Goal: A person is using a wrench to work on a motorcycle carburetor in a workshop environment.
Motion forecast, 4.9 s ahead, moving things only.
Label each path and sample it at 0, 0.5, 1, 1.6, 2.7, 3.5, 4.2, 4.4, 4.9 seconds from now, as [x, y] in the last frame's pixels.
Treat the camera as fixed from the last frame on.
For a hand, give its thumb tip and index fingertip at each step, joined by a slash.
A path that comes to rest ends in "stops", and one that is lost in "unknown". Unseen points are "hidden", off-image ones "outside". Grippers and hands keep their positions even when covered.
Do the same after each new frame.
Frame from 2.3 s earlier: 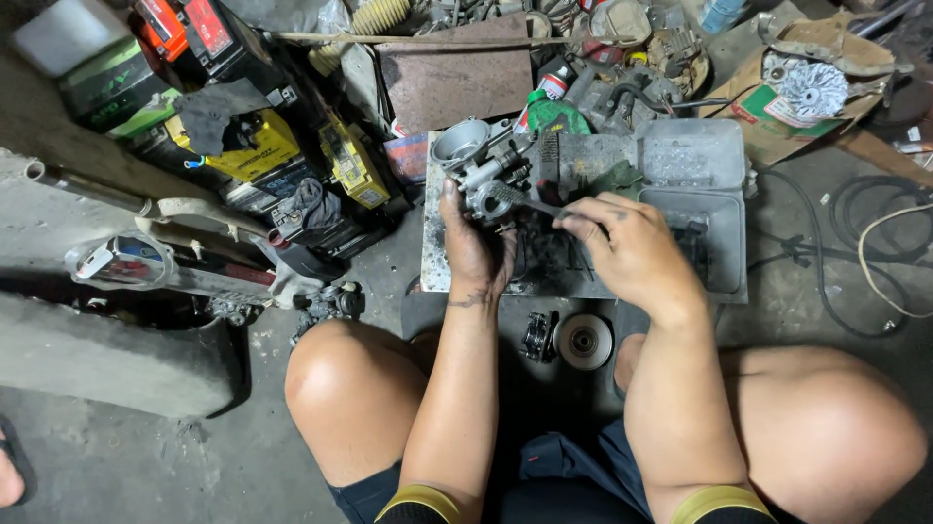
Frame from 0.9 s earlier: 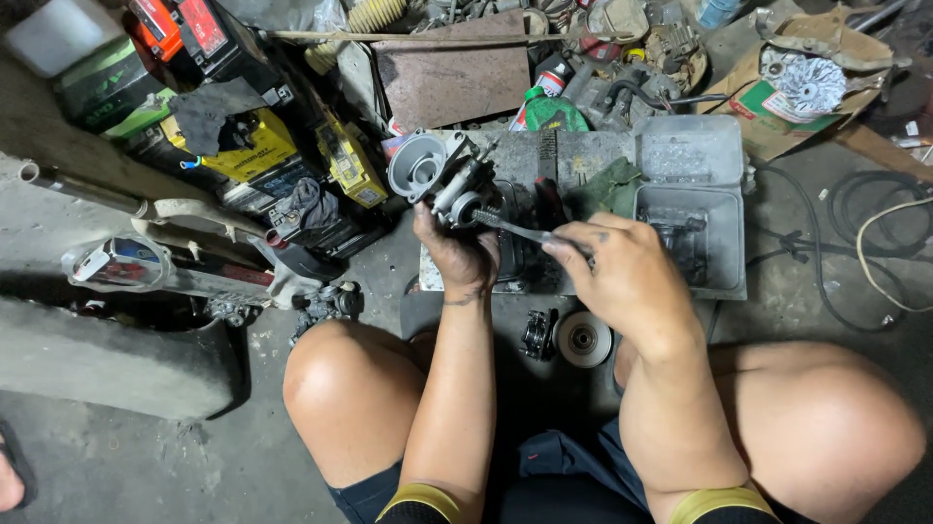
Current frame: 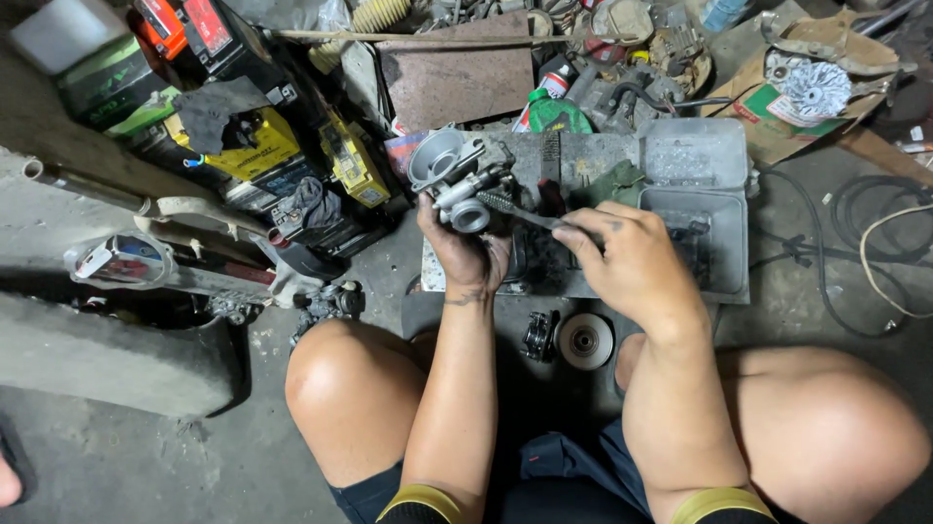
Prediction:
silver metal carburetor: [464, 178] [464, 175] [473, 171] [483, 171] [481, 170] [491, 173] [494, 182] [483, 176] [486, 175]
small gray cleaning brush: [536, 218] [558, 222] [550, 210] [578, 212] [550, 223] [566, 233] [575, 238] [587, 236] [585, 215]
left hand: [413, 188]/[452, 172] [418, 188]/[450, 168] [417, 163]/[478, 158] [418, 161]/[489, 170] [421, 165]/[490, 165] [437, 160]/[500, 163] [433, 161]/[507, 163] [415, 162]/[491, 158] [422, 166]/[487, 155]
right hand: [565, 231]/[560, 228] [595, 241]/[584, 245] [591, 221]/[581, 220] [614, 225]/[603, 218] [581, 226]/[575, 220] [598, 240]/[592, 234] [607, 247]/[601, 242] [625, 247]/[618, 244] [619, 233]/[615, 225]

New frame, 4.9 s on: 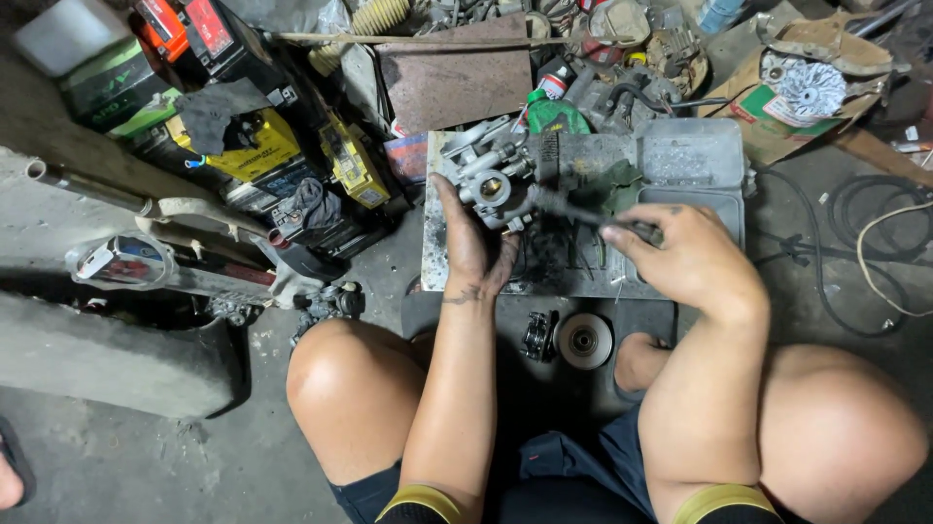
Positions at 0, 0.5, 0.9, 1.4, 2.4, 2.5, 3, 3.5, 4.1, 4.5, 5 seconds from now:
silver metal carburetor: [490, 175] [520, 175] [530, 191] [492, 180] [489, 182] [487, 183] [486, 184] [488, 183] [500, 180] [500, 179] [501, 169]
small gray cleaning brush: [588, 215] [558, 179] [639, 146] [558, 204] [547, 216] [561, 214] [571, 215] [573, 222] [538, 230] [560, 215] [545, 226]
left hand: [426, 164]/[491, 155] [491, 164]/[497, 166] [489, 178]/[528, 184] [459, 175]/[477, 175] [446, 175]/[461, 171] [444, 174]/[463, 169] [444, 177]/[477, 163] [434, 174]/[482, 161] [448, 176]/[471, 157] [463, 181]/[460, 170] [456, 173]/[464, 160]
right hand: [621, 233]/[618, 225] [526, 202]/[560, 175] [569, 182]/[576, 175] [590, 209]/[579, 215] [576, 221]/[563, 224] [590, 222]/[579, 226] [601, 226]/[591, 225] [604, 231]/[594, 228] [572, 239]/[560, 240] [594, 233]/[586, 229] [584, 238]/[573, 239]

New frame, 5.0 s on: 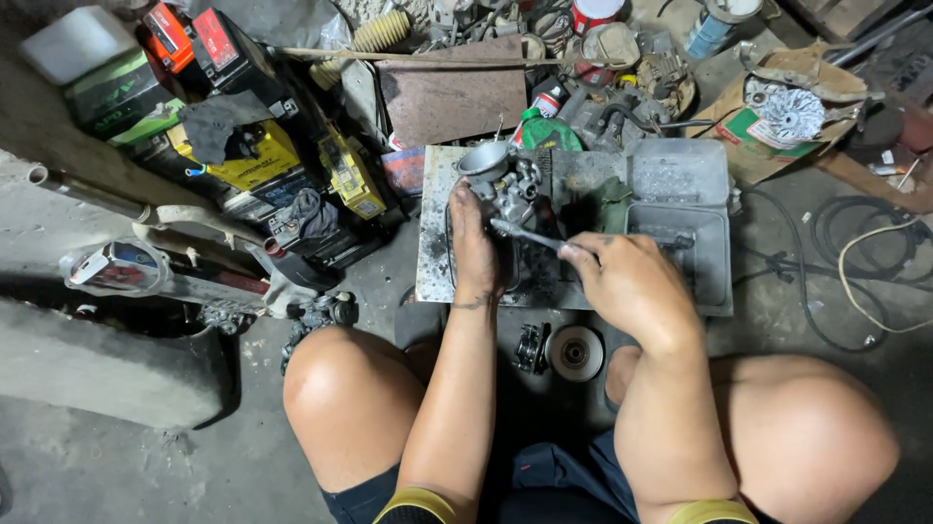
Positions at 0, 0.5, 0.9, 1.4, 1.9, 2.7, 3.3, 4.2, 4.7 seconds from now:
silver metal carburetor: [500, 185] [513, 186] [526, 186] [518, 189] [530, 198] [524, 199] [508, 193] stops
small gray cleaning brush: [542, 240] [560, 240] [586, 229] [590, 230] [571, 226] [579, 221] [569, 231] [577, 247] [568, 249]
left hand: [457, 188]/[465, 175] [477, 181]/[472, 172] [487, 178]/[487, 169] [454, 179]/[483, 167] [478, 190]/[502, 182] [487, 201]/[492, 196] [455, 192]/[480, 190] [455, 193]/[469, 193] [452, 192]/[469, 196]
right hand: [581, 252]/[570, 252] [592, 254]/[585, 253] [615, 241]/[605, 244] [617, 241]/[605, 242] [602, 234]/[589, 231] [604, 235]/[597, 239] [601, 242]/[588, 243] [613, 257]/[607, 257] [599, 254]/[592, 253]

